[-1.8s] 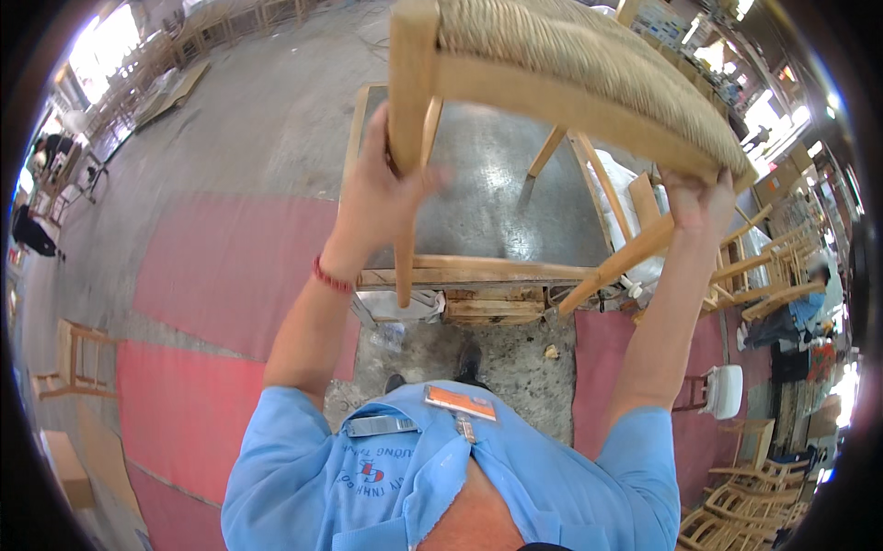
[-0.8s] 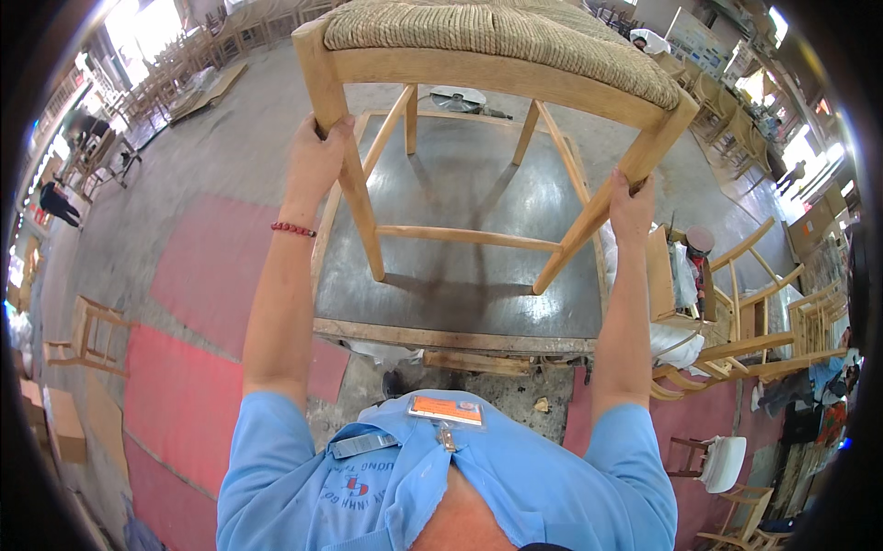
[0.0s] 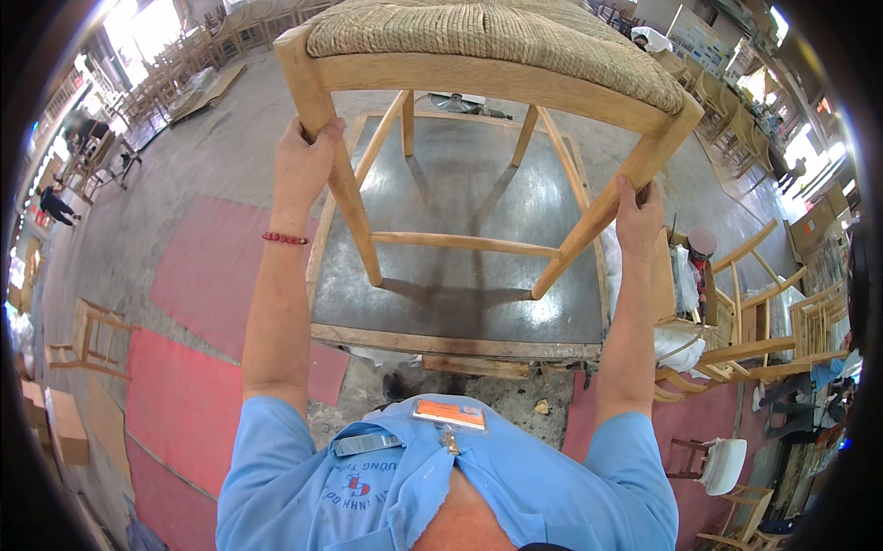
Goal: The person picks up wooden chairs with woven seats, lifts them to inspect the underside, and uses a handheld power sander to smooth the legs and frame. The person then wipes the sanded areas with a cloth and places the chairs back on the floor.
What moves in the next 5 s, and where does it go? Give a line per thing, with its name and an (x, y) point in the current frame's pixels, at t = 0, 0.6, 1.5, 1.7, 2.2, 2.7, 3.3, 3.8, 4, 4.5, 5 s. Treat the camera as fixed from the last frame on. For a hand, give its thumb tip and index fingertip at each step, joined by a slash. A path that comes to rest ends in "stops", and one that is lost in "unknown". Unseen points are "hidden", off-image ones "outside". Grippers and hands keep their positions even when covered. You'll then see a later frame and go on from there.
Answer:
wooden chair with woven seat: (486, 72) (485, 71) (411, 81) (498, 80) (471, 56) (451, 42) (449, 40) (435, 32) (450, 38) (477, 132) (505, 73)
left hand: (338, 119)/(326, 123) (339, 108)/(333, 114) (325, 106)/(320, 94) (353, 108)/(342, 111) (371, 90)/(362, 96) (397, 65)/(386, 70) (404, 61)/(392, 68) (405, 65)/(393, 74) (365, 79)/(353, 86) (322, 119)/(317, 124) (365, 106)/(349, 108)
right hand: (623, 177)/(629, 173) (623, 202)/(629, 193) (587, 370)/(581, 368) (593, 266)/(601, 261) (558, 193)/(562, 199) (546, 153)/(549, 158) (544, 148)/(547, 153) (541, 143)/(542, 148) (547, 164)/(550, 170) (556, 268)/(559, 271) (593, 217)/(599, 220)

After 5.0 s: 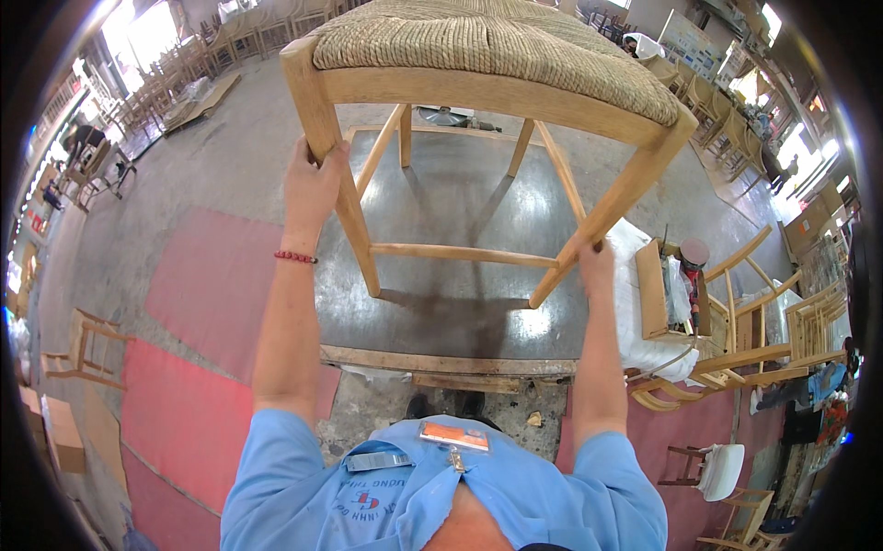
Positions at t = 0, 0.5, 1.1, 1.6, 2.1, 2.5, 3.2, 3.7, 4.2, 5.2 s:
wooden chair with woven seat: (490, 85) (489, 84) (486, 83) (458, 88) (452, 59) stops
wooden chair with woven seat: (724, 331) (724, 331) (724, 331) (724, 331) (724, 331) (724, 331) (724, 331) (724, 331) (729, 339) (768, 443)
left hand: (343, 141)/(329, 140) (339, 139)/(324, 139) (335, 128)/(323, 129) (320, 146)/(313, 146) (346, 434)/(344, 436) (364, 410)/(368, 406) (624, 438)/(620, 431) (717, 388)/(713, 374) (751, 354)/(752, 333) (805, 388)/(806, 383)
right hand: (578, 233)/(584, 235) (616, 193)/(622, 188) (619, 188)/(624, 189) (544, 401)/(542, 407) (557, 410)/(582, 405) (543, 434)/(541, 437) (591, 531)/(587, 529) (627, 539)/(619, 543) (781, 375)/(782, 379) unknown

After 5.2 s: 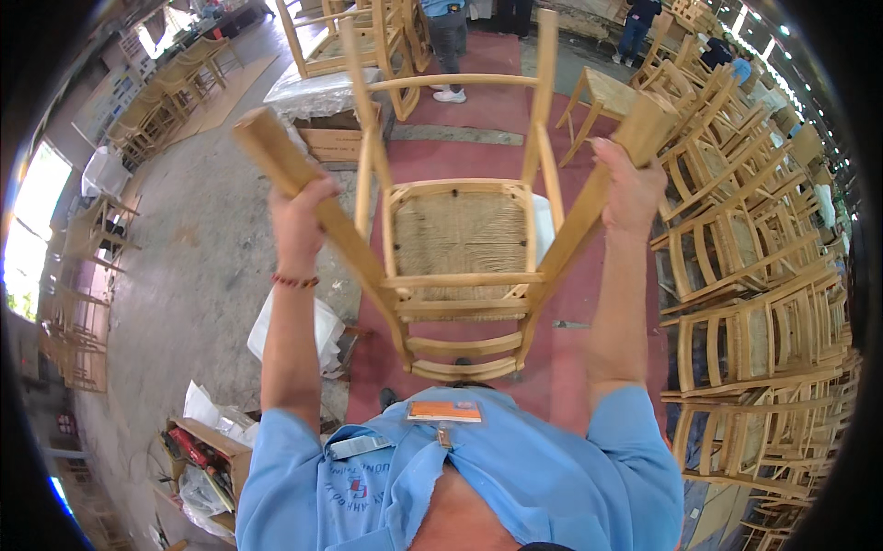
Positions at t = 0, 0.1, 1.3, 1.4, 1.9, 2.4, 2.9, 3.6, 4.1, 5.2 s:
wooden chair with woven seat: (459, 241) (489, 227) (515, 212) (507, 216) hidden hidden hidden hidden hidden (458, 172)
left hand: (326, 183)/(319, 169) (379, 154)/(373, 141) (369, 523)/(371, 524) outside/(396, 550) outside outside unknown
right hand: (596, 142)/(609, 134) (630, 150)/(643, 146) (477, 335)/(479, 336) (464, 350)/(468, 351) outside unknown

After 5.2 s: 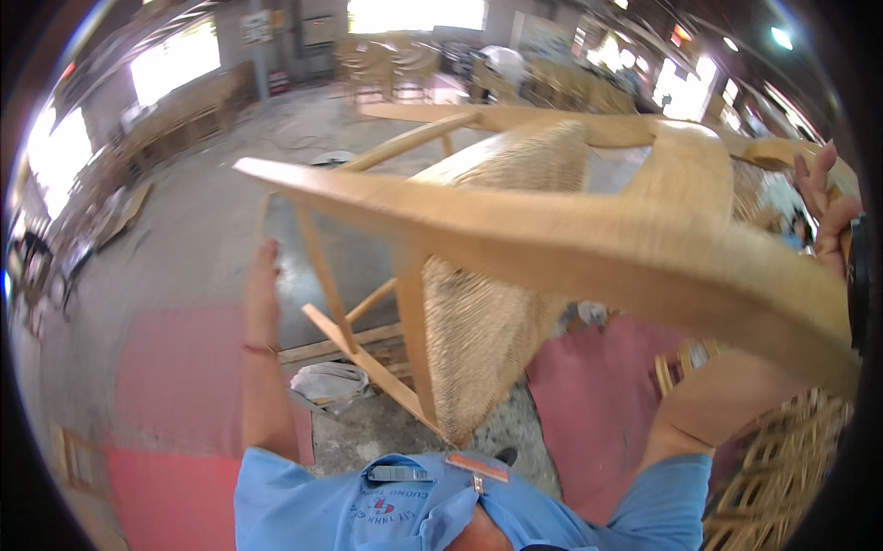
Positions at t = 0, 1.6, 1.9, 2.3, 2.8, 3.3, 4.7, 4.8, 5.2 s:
wooden chair with woven seat: (490, 269) (687, 202) (667, 223) (662, 241) (647, 241) (640, 242) (653, 201) (653, 199) (661, 202)
left hand: (273, 255)/(279, 244) (707, 169)/(703, 168) (666, 242)/(665, 235) (654, 230)/(653, 224) (648, 204)/(643, 201) (636, 197)/(631, 195) (637, 222)/(634, 226) (634, 215)/(632, 217) (636, 204)/(635, 207)

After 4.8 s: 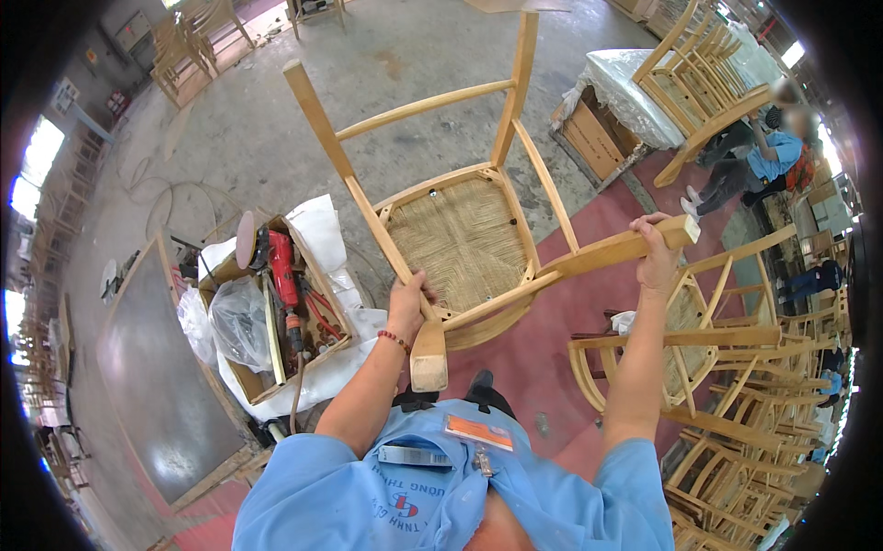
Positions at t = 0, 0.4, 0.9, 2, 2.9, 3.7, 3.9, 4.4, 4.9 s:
wooden chair with woven seat: (453, 241) (477, 240) (478, 238) (429, 247) (429, 247) (446, 235) (452, 238) (449, 235) (472, 230)
red power sander with yellow pad: (280, 264) (280, 264) (280, 264) (280, 264) (506, 245) (574, 352) (603, 311) (636, 339) (790, 290)
left hand: (421, 272)/(420, 273) (422, 246)/(419, 254) (432, 262)/(429, 263) (286, 357)/(286, 347) (494, 470)/(496, 449) (513, 333)/(510, 290) (520, 329)/(512, 285) (514, 342)/(504, 295) (514, 324)/(504, 326)
right hand: (643, 225)/(650, 215) (662, 200)/(666, 195) (653, 212)/(654, 208) (484, 373)/(490, 367) (531, 474)/(545, 335) (553, 413)/(574, 324) (608, 360)/(644, 282) (639, 366)/(669, 301) (780, 289)/(782, 278)

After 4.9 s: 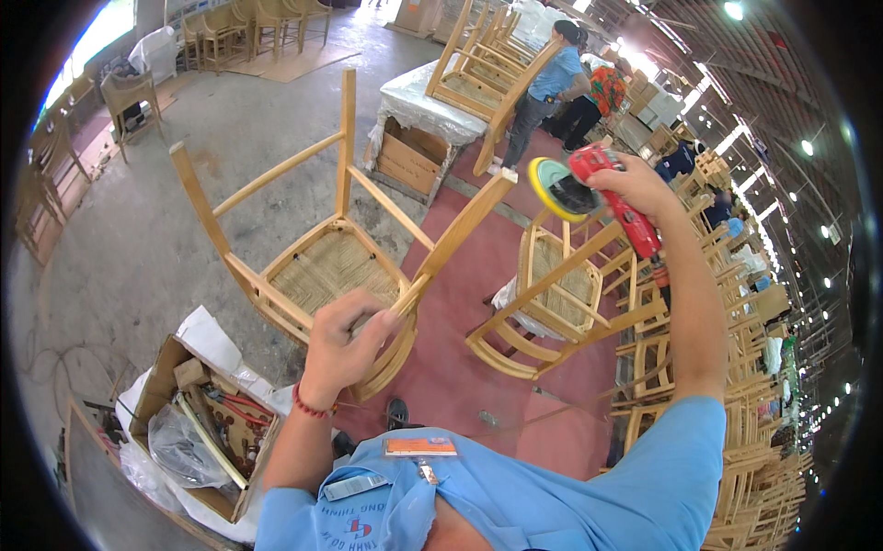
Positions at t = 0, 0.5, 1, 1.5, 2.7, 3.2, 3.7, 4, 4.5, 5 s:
wooden chair with woven seat: (331, 278) (341, 275) (338, 275) (340, 273) (356, 277) (349, 271) (340, 273) (339, 274) (338, 271) (330, 273)
red power sander with yellow pad: (590, 172) (577, 154) (546, 171) (557, 169) (551, 177) (565, 136) (547, 118) (537, 136) (551, 138) (541, 124)
left hand: (392, 314)/(386, 322) (381, 318)/(371, 335) (391, 333)/(381, 338) (390, 335)/(378, 339) (346, 325)/(350, 346) (367, 321)/(367, 341) (384, 331)/(377, 341) (385, 329)/(379, 340) (386, 328)/(380, 339) (397, 334)/(388, 337)
right hand: (594, 181)/(595, 174) (570, 161)/(575, 159) (556, 197)/(562, 166) (567, 193)/(575, 161) (559, 189)/(554, 167) (575, 148)/(561, 136) (554, 132)/(550, 119) (547, 143)/(545, 146) (560, 145)/(561, 152) (550, 129)/(546, 136)

